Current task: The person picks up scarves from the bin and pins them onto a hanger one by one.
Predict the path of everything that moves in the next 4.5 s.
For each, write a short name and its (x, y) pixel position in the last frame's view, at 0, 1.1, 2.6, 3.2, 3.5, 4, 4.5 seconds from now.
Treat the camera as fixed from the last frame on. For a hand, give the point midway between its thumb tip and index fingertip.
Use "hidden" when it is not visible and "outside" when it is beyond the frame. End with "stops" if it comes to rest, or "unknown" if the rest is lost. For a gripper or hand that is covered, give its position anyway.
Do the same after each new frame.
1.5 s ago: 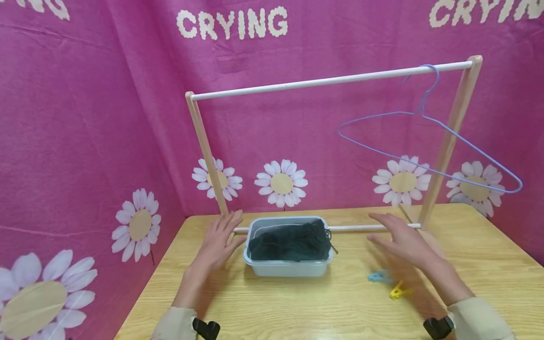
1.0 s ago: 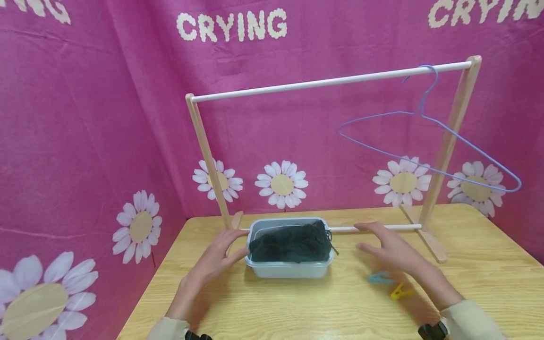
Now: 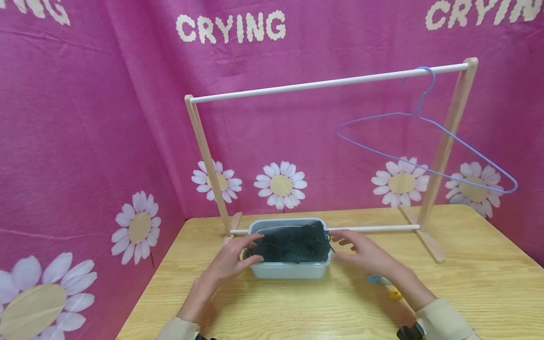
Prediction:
dark green scarf: (289, 244) (291, 243) (286, 227) (275, 221) (272, 217) stops
left hand: (266, 246) (273, 247) (267, 187) (262, 156) (259, 152) stops
right hand: (331, 240) (328, 244) (327, 244) (330, 240) (350, 217) (391, 186) (422, 168)

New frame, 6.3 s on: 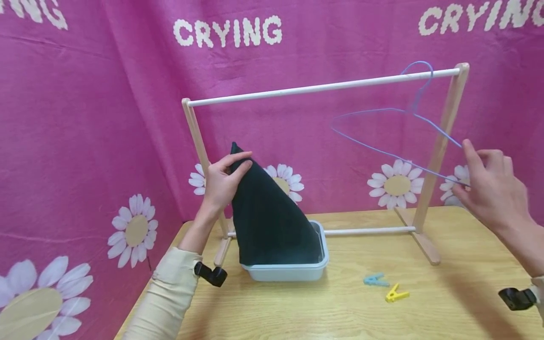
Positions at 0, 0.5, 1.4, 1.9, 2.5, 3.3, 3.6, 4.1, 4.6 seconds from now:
dark green scarf: (268, 220) (268, 214) (278, 192) (298, 194) (305, 227) (301, 249) (299, 247) (301, 249) (297, 252)
blue wire hanger: (411, 139) (408, 131) (333, 169) (306, 176) (310, 176) (301, 187) (306, 189) (300, 190) (290, 200)
left hand: (254, 158) (256, 146) (263, 102) (276, 90) (288, 141) (275, 178) (266, 183) (281, 178) (273, 174)
right hand: (455, 164) (453, 159) (383, 191) (356, 204) (363, 201) (357, 211) (360, 209) (359, 214) (359, 222)

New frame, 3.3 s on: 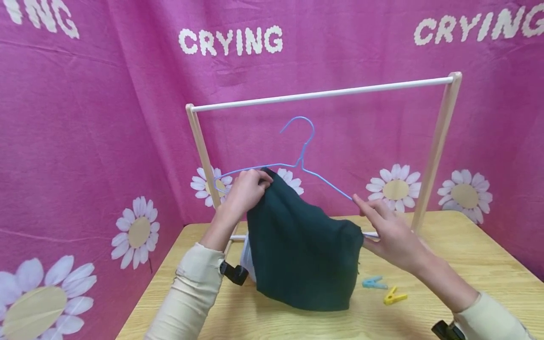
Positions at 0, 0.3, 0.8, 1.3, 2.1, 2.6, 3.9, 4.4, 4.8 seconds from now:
dark green scarf: (301, 250) (299, 249) (301, 251) (297, 254) (305, 262) (301, 251) (316, 256) (318, 255) (318, 260)
blue wire hanger: (301, 190) (306, 191) (300, 193) (290, 203) (289, 200) (282, 204) (295, 196) stops
left hand: (275, 181) (267, 186) (281, 181) (273, 177) (303, 230) (298, 199) (280, 224) (262, 228) (263, 226)
right hand: (354, 213) (358, 211) (357, 216) (357, 224) (356, 215) (354, 221) (368, 215) (373, 213) (373, 215)

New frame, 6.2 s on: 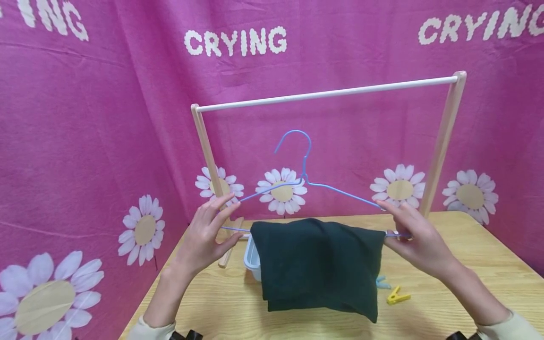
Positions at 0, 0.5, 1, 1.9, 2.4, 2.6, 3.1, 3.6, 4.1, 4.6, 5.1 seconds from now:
dark green scarf: (320, 264) (319, 267) (320, 267) (313, 265) (310, 266) (309, 267) stops
blue wire hanger: (304, 202) (302, 205) (304, 206) (294, 207) (289, 207) (288, 208) stops
light blue clothespin: (382, 283) (382, 283) (382, 283) (382, 283) (382, 283) (382, 283) (382, 283) (377, 279) (379, 263) (377, 247) (375, 237)
left hand: (246, 217) (246, 220) (245, 225) (235, 227) (232, 229) stops
right hand: (380, 216) (376, 216) (381, 213) (391, 226) (382, 255) (379, 262) (378, 267) (378, 272) (381, 256) (381, 241) (386, 234)

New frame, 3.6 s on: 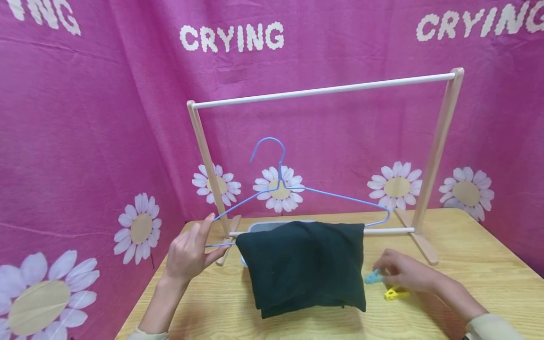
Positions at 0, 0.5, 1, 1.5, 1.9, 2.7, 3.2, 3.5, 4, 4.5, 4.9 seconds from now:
blue wire hanger: (283, 206) (283, 206) (282, 204) (283, 204) (286, 205) (293, 207) (301, 208) (301, 208) (298, 204) stops
light blue clothespin: (375, 277) (377, 260) (375, 245) (373, 235) (373, 223) (364, 222) stops
right hand: (375, 269) (378, 253) (379, 238) (384, 232) (378, 222) (367, 215) (363, 215) (363, 213) (365, 209) (375, 220) (382, 235)

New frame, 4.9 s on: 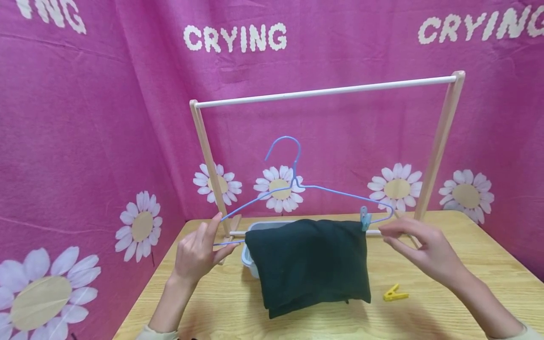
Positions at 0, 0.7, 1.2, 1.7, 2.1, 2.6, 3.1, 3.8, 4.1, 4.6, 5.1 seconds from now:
dark green scarf: (309, 263) (310, 264) (309, 264) (310, 264) (310, 264) (310, 264) (313, 263) (332, 258) (338, 257) (349, 258) (355, 259)
blue wire hanger: (297, 204) (294, 204) (294, 204) (295, 204) (295, 205) (296, 204) (299, 203) (318, 193) (323, 192) (333, 191) (342, 192)
light blue clothespin: (365, 219) (364, 219) (364, 220) (364, 220) (364, 220) (364, 221) (367, 217) (392, 206) (397, 208) (407, 211) (417, 214)
yellow clothespin: (394, 295) (394, 295) (394, 295) (394, 295) (394, 295) (391, 290) (390, 267) (380, 240) (373, 232) (352, 221) (326, 215)
left hand: (235, 227) (234, 229) (235, 229) (236, 228) (235, 229) (237, 228) (238, 227) (253, 216) (258, 215) (266, 214) (275, 214)
right hand: (383, 235) (386, 252) (388, 265) (391, 273) (394, 278) (394, 280) (392, 260) (388, 236) (380, 228) (360, 219) (333, 213)

